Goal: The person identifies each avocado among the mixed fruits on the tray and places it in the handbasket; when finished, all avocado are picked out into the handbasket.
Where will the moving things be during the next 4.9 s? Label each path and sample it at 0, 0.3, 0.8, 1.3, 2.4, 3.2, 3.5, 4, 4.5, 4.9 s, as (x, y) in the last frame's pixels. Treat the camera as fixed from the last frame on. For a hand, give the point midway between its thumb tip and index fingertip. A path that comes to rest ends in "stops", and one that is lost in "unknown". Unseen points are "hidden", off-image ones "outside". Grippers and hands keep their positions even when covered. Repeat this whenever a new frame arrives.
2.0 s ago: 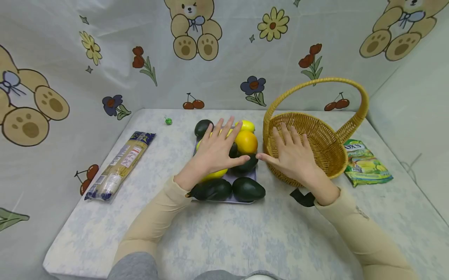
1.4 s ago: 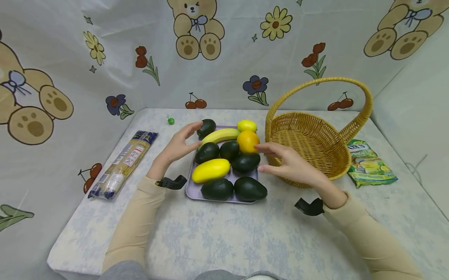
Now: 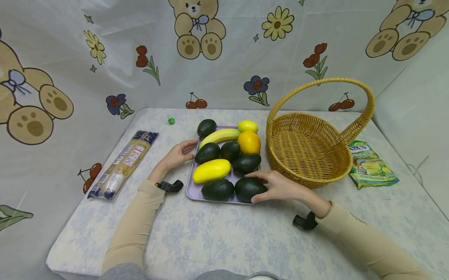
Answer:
dark green avocado: (250, 189) (251, 191) (266, 173) (293, 152) (294, 163) stops
right hand: (251, 189) (252, 191) (269, 173) (296, 151) (295, 162) (294, 146) (258, 162) (223, 183) (223, 188) (224, 190)

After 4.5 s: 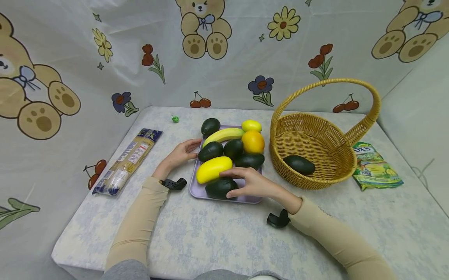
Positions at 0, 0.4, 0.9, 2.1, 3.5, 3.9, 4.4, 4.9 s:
dark green avocado: (222, 188) (222, 189) (224, 189) (296, 140) (311, 156) stops
right hand: (226, 186) (227, 189) (229, 189) (304, 141) (315, 154) (317, 155) (325, 143) (298, 140)

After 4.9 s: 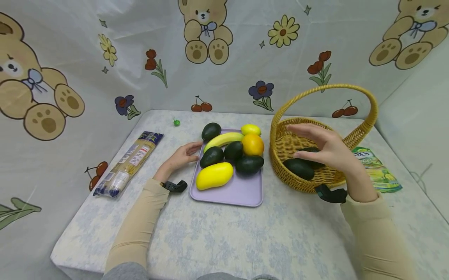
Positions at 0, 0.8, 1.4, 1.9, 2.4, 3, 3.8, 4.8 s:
dark green avocado: (249, 165) (249, 165) (248, 166) (246, 174) (246, 175) (258, 159) (314, 150) (329, 169)
right hand: (297, 143) (250, 153) (246, 164) (245, 173) (244, 175) (257, 159) (317, 148) (327, 167)

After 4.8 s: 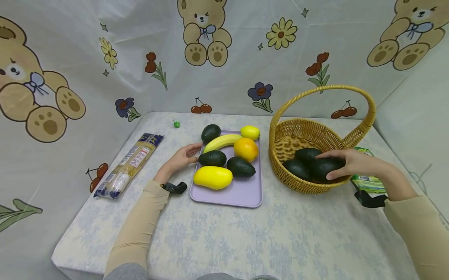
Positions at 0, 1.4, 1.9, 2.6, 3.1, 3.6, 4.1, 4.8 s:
dark green avocado: (241, 167) (241, 167) (241, 167) (240, 167) (238, 172) (238, 176) (241, 167) (282, 148)
right hand: (326, 167) (323, 143) (272, 144) (239, 163) (238, 170) (238, 174) (241, 167) (284, 147)

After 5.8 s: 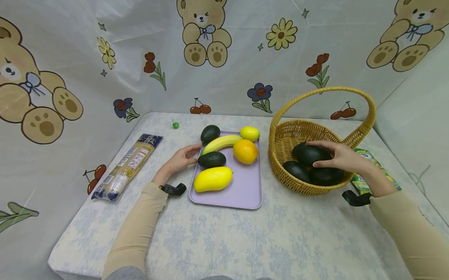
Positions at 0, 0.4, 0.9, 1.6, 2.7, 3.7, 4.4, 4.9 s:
right hand: (314, 153) (312, 154) (311, 154) (307, 156) (321, 137) (218, 148) (213, 157) (212, 158)

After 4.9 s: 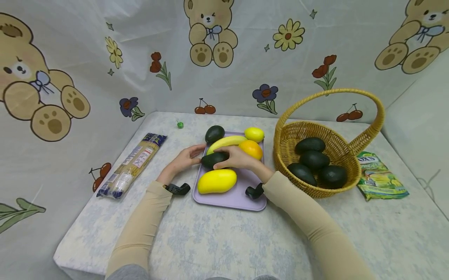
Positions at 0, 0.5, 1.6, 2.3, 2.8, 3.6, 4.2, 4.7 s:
dark green avocado: (215, 160) (215, 149) (278, 135) (295, 145) (293, 150) (293, 153) (296, 150) (296, 150)
right hand: (216, 159) (217, 148) (281, 133) (298, 143) (293, 150) (294, 149) (302, 146) (259, 128)

